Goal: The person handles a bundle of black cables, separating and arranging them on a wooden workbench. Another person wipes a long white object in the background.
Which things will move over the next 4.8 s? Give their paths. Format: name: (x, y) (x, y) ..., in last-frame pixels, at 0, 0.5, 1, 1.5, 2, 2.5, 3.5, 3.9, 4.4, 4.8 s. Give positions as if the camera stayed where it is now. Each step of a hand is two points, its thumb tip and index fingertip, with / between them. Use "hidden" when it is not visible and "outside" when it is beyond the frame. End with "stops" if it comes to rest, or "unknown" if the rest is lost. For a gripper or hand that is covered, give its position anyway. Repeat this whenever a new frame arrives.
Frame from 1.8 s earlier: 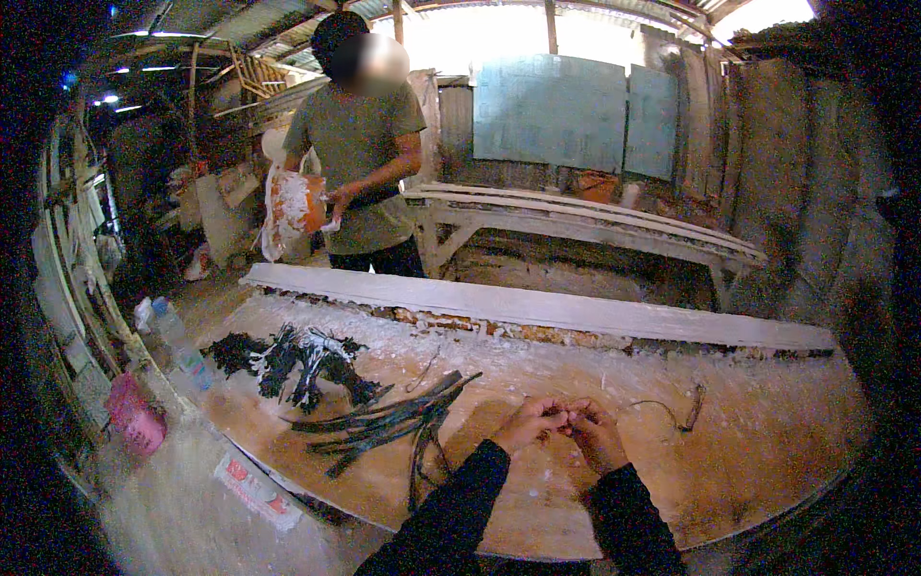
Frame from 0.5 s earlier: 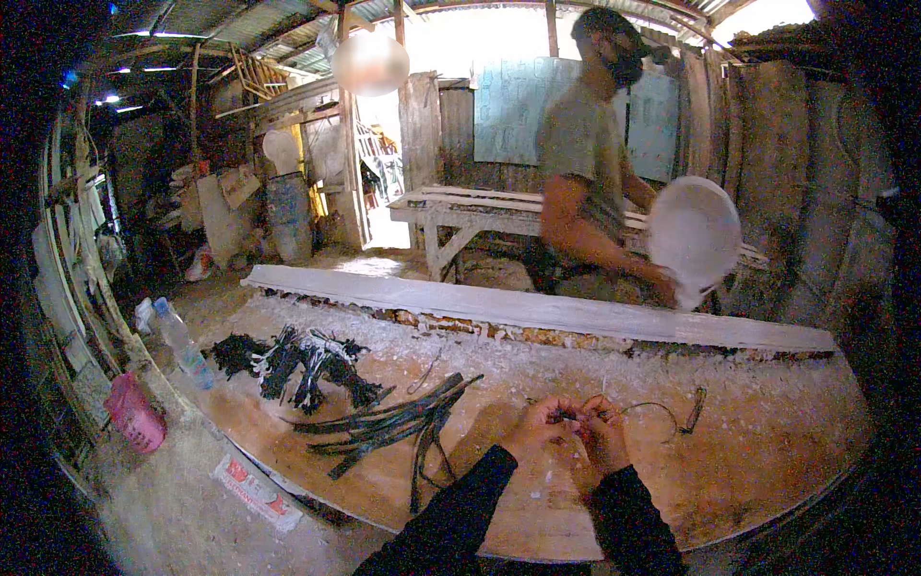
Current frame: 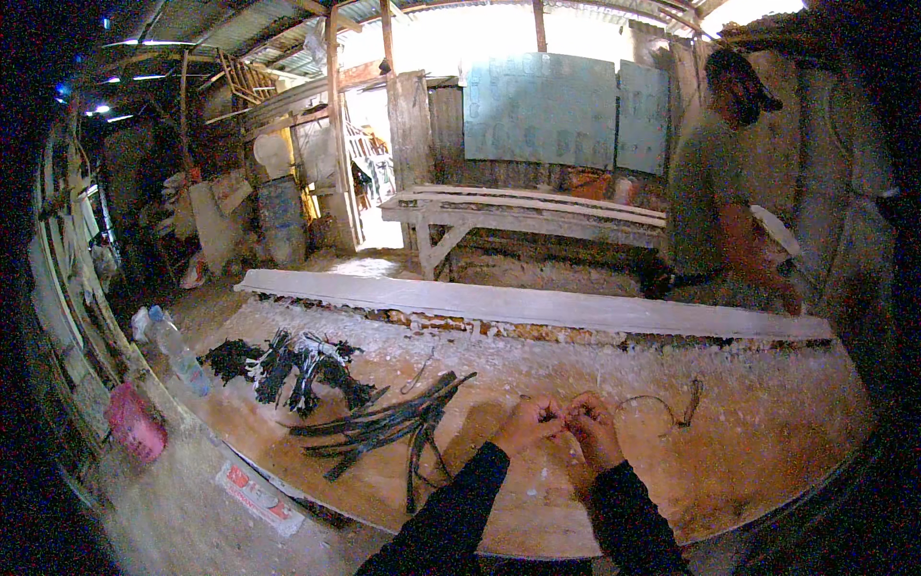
thin black cable strip: (566, 415) (566, 425) (562, 411) (556, 411) (553, 410) (553, 411) (574, 400) (561, 390) (553, 390) (578, 422)
left hand: (564, 423)/(561, 420) (562, 430)/(557, 428) (555, 403)/(560, 399) (540, 410)/(551, 399) (545, 407)/(541, 402) (549, 402)/(545, 398) (554, 403)/(554, 405) (529, 393)/(533, 397) (525, 395)/(525, 395) (564, 438)/(564, 436)
right hand: (571, 419)/(576, 410) (576, 426)/(579, 417) (573, 407)/(574, 401) (560, 414)/(555, 411) (556, 413)/(555, 415) (555, 414)/(557, 418) (586, 396)/(586, 397) (596, 394)/(596, 391) (583, 403)/(585, 399) (588, 400)/(598, 392)

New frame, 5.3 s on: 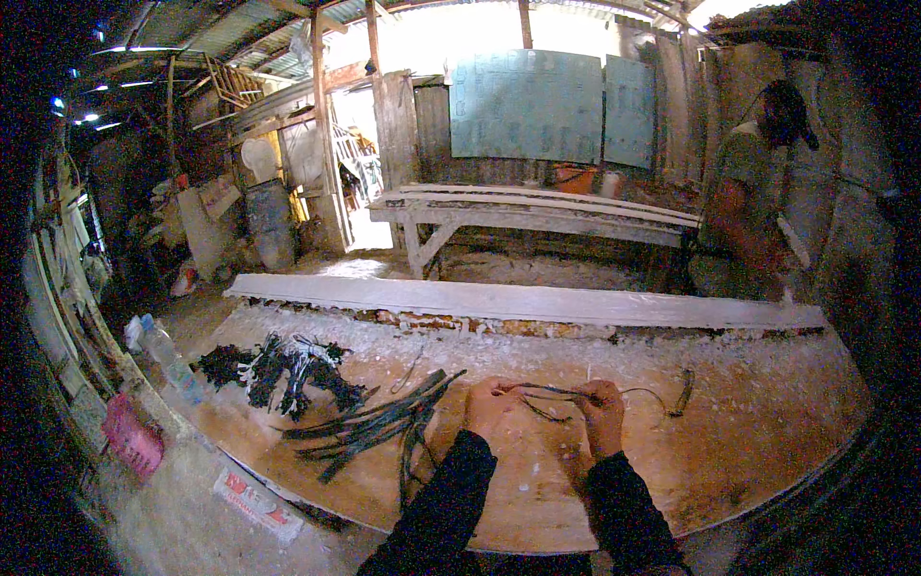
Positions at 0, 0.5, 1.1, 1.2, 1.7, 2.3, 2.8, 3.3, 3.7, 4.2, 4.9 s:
thin black cable strip: (547, 390) (517, 407) (569, 415) (570, 408) (517, 404) (569, 421) (539, 393) (527, 401) (562, 402) (545, 391) (538, 395)
left hand: (520, 389)/(517, 389) (505, 383)/(502, 381) (549, 434)/(547, 435) (545, 426)/(543, 427) (501, 384)/(499, 384) (550, 451)/(546, 444) (517, 391)/(513, 389) (514, 392)/(509, 390) (552, 422)/(545, 424) (524, 391)/(520, 391) (523, 392)/(520, 391)
right hand: (577, 397)/(579, 392) (529, 438)/(527, 432) (586, 394)/(590, 393) (586, 392)/(589, 390) (537, 432)/(537, 428) (578, 397)/(587, 395) (563, 403)/(565, 402) (545, 422)/(546, 419) (582, 393)/(588, 396) (577, 397)/(579, 393) (554, 414)/(561, 415)

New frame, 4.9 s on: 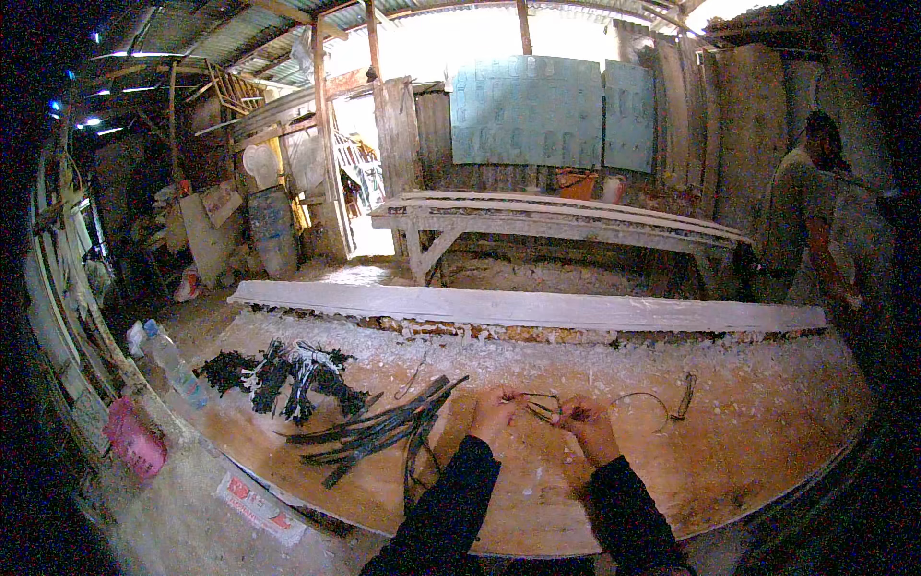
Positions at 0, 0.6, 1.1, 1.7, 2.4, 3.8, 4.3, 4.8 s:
thin black cable strip: (541, 400) (567, 402) (512, 415) (597, 428) (531, 422) (556, 403) (539, 418) (573, 410)
left hand: (526, 397)/(523, 396) (545, 413)/(543, 411) (510, 394)/(508, 392) (587, 448)/(592, 444) (527, 400)/(526, 398) (533, 398)/(532, 396) (529, 399)/(522, 401) (562, 427)/(565, 421)
right hand: (557, 419)/(563, 419) (591, 392)/(594, 388) (523, 445)/(522, 440) (608, 398)/(606, 393) (533, 456)/(533, 449) (586, 414)/(589, 415) (548, 456)/(548, 446) (593, 405)/(600, 411)

